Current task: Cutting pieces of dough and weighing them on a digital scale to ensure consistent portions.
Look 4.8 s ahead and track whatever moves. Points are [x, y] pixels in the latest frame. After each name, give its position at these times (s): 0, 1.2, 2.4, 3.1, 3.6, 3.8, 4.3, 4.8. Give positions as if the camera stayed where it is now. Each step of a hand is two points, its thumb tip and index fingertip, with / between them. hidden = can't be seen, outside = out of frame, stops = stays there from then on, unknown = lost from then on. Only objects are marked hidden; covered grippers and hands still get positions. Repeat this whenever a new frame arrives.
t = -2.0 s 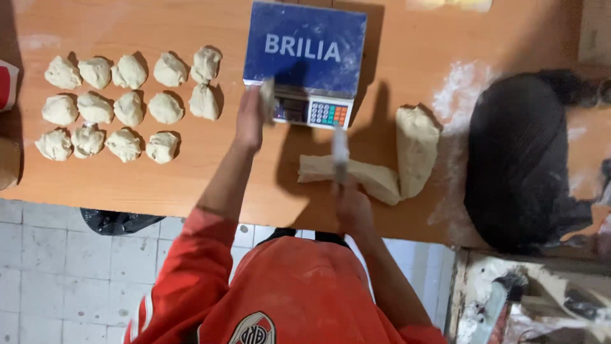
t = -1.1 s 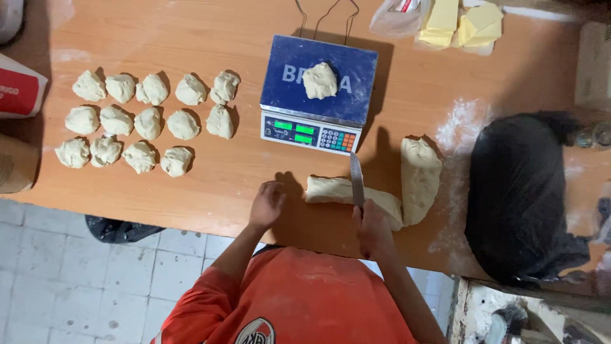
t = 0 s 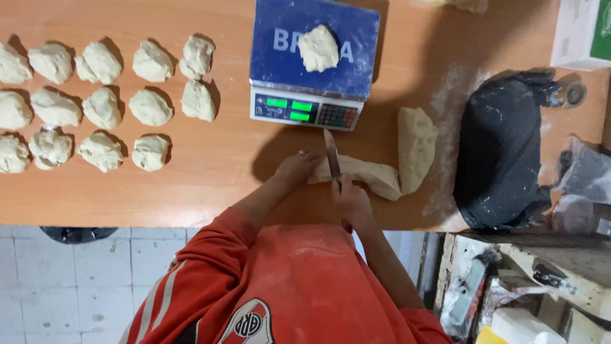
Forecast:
kitchen knife: [335, 170] [356, 181] [340, 126] [350, 162] [348, 165] [347, 174] [323, 159] [390, 172]
long dough strip: [355, 173] [351, 163] [351, 163] [351, 163] [364, 163] [371, 164] [382, 164] [382, 164]
dough portion: [318, 49] [318, 49] [318, 49] [195, 131] [211, 146] stops
dough portion: hidden hidden hidden hidden hidden hidden [315, 155] [338, 47]
left hand: [312, 167]/[319, 159] [303, 38]/[276, 13] [281, 78]/[275, 67] [177, 123]/[185, 115] [329, 178]/[329, 150] [336, 173]/[335, 149] [297, 150]/[308, 152] [334, 48]/[310, 10]
right hand: [334, 182]/[342, 180] [349, 191]/[353, 194] [335, 136]/[336, 141] [347, 176]/[351, 179] [348, 183]/[355, 183] [351, 197]/[356, 193] [327, 185]/[330, 177] [383, 185]/[386, 188]

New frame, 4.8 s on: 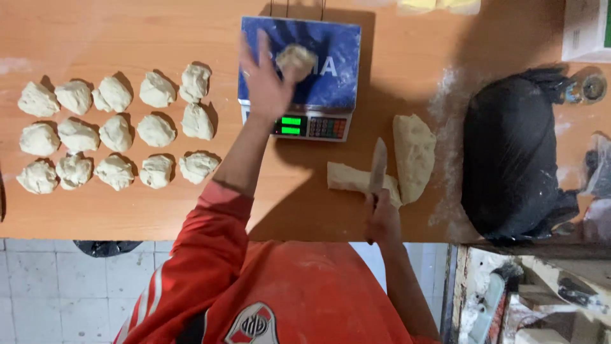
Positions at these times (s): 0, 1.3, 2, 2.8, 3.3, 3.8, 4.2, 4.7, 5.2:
kitchen knife: [376, 182] [345, 182] [334, 189] [339, 186] [340, 184] [348, 184] [327, 175] [342, 183] [360, 198]
dough portion: [296, 62] [287, 48] stops
left hand: [291, 63]/[258, 32] [327, 171]/[322, 168] [321, 166]/[319, 160] [325, 167]/[322, 161] [294, 75]/[292, 70] [239, 105]/[218, 84] [216, 154]/[205, 139] [256, 109]/[254, 99] [333, 164]/[341, 160]
right hand: [368, 195]/[375, 198] [340, 195]/[347, 194] [333, 206]/[341, 210] [343, 211]/[346, 209] [337, 201]/[342, 202] [342, 197]/[348, 200] [321, 189]/[329, 190] [338, 200]/[348, 201] [350, 210]/[359, 212]

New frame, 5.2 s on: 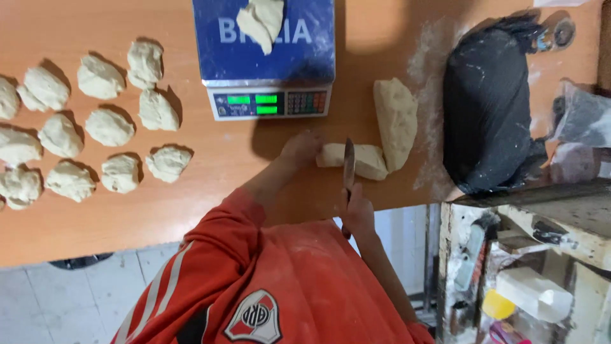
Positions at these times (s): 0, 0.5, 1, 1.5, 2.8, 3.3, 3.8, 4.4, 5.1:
kitchen knife: [348, 178] [322, 161] [326, 167] [320, 173] [268, 85] [347, 144] [378, 190] [336, 164] [301, 157]
long dough strip: [353, 158] [361, 156] [279, 135] [279, 135] [279, 135] [279, 135] [279, 135] [359, 160] [348, 154]
dough portion: [261, 21] [261, 21] [261, 21] [261, 21] [241, 42] [182, 44] [174, 55] stops
left hand: [317, 146]/[324, 141] [313, 145]/[312, 145] [241, 44]/[248, 31] [237, 161]/[235, 159] [203, 19]/[230, 19] [180, 41]/[176, 30] [260, 124]/[265, 114] [320, 160]/[327, 147] [273, 133]/[293, 136]
right hand: [341, 191]/[349, 192] [317, 174]/[323, 166] [322, 183]/[329, 186] [316, 188]/[324, 192] [273, 97]/[282, 91] [338, 160]/[342, 164] [367, 203]/[372, 207] [331, 198]/[347, 180] [310, 184]/[313, 173]

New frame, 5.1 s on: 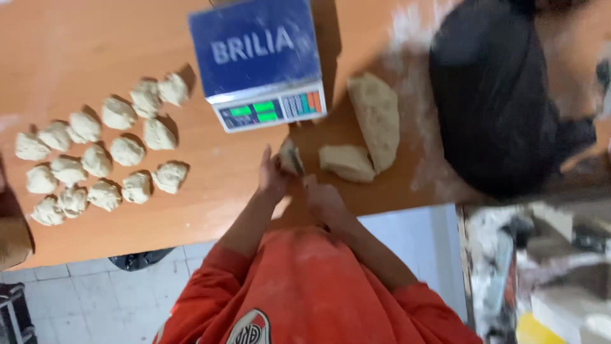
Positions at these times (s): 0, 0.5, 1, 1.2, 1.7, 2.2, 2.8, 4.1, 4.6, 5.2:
kitchen knife: [299, 167] [364, 167] [363, 179] [363, 180] [346, 177] [324, 162] [351, 200] [349, 189] [278, 100] [281, 154]
long dough strip: [347, 161] [347, 161] [352, 165] [350, 164] [352, 166] [344, 163] [347, 169] [333, 170] [301, 177] [301, 177]
dough portion: [287, 159] [246, 51] [246, 51] [246, 51] [246, 51] [246, 51] [246, 51] [246, 51] [246, 51] [188, 111]
left hand: [268, 146]/[291, 148] [216, 59]/[227, 74] [333, 166]/[338, 141] [337, 170]/[336, 152] [328, 165]/[325, 155] [315, 159]/[312, 151] [236, 37]/[226, 25] [321, 169]/[320, 162] [207, 83]/[200, 69] [161, 117]/[162, 98]
right hand: [308, 193]/[312, 183] [358, 185]/[367, 180] [360, 196]/[367, 197] [359, 197]/[366, 200] [342, 193]/[348, 191] [330, 186]/[336, 179] [343, 211]/[347, 215] [344, 204]/[351, 208] [275, 116]/[277, 117] [280, 184]/[277, 171]

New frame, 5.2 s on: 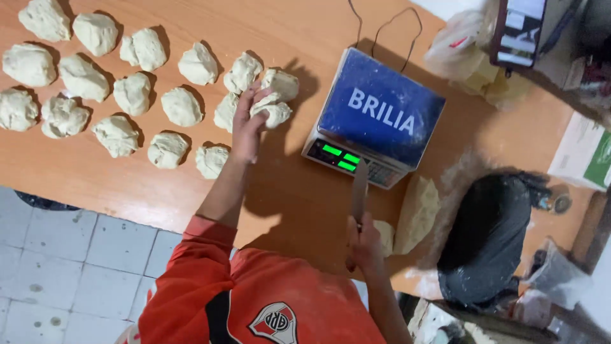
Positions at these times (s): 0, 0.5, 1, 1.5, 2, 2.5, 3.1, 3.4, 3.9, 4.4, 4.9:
kitchen knife: [358, 203] [389, 255] [387, 233] [380, 223] [407, 234] [409, 270] [404, 222] [402, 207] [398, 273] [388, 257] [388, 241]
long dough strip: [383, 237] [383, 237] [401, 230] [398, 229] [398, 229] [398, 229] [398, 229] [398, 229] [398, 229] [389, 230] [417, 251]
dough portion: [271, 111] [277, 132] stops
dough portion: hidden hidden hidden [380, 213] [367, 180] [392, 110] stops
left hand: [263, 113]/[267, 92] [283, 154]/[275, 134] [381, 230]/[387, 208] [375, 206]/[363, 199] [358, 158]/[376, 169] [378, 108]/[373, 100] [311, 193]/[306, 184] [350, 134]/[348, 121] [368, 231]/[368, 226] [379, 214]/[379, 211] [387, 209]/[382, 193]
right hand: [345, 228]/[347, 216] [380, 265]/[382, 271] [383, 253]/[388, 251] [376, 240]/[379, 237] [390, 255]/[396, 249] [400, 279]/[399, 282] [400, 237]/[404, 235] [394, 223]/[397, 225] [389, 283]/[395, 286] [380, 268]/[381, 270] [378, 255]/[382, 250]

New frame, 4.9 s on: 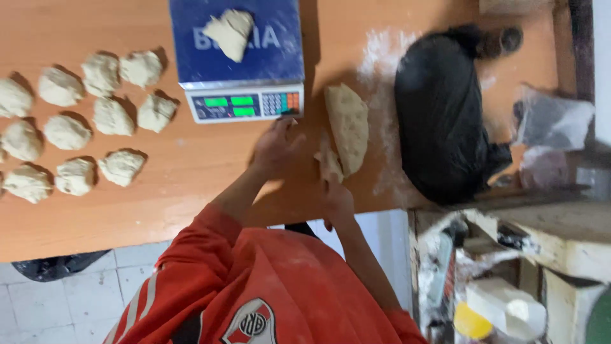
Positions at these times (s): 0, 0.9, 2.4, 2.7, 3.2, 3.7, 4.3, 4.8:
kitchen knife: [327, 170] [322, 154] [321, 159] [359, 171] [370, 204] [313, 139] [363, 184] [382, 114]
long dough strip: [331, 167] [331, 167] [331, 167] [331, 167] [347, 160] [299, 134] [230, 22] [199, 37]
thick dough slab: [347, 126] [347, 126] [347, 126] [347, 126] [347, 126] [347, 126] [347, 126] [343, 112]
dough portion: [230, 33] [230, 33] [183, 133] [158, 143] stops
left hand: [301, 137]/[293, 123] [197, 132]/[208, 129] [195, 137]/[167, 123] [291, 170]/[285, 152] [344, 164]/[335, 145] [306, 126]/[312, 132] [254, 33]/[225, 0] [332, 128]/[317, 118]
right hand: [320, 187]/[326, 181] [320, 169]/[324, 170] [321, 183]/[332, 168] [358, 190]/[363, 192] [374, 218]/[377, 220] [321, 175]/[323, 163] [361, 201]/[365, 204] [382, 132]/[386, 135]

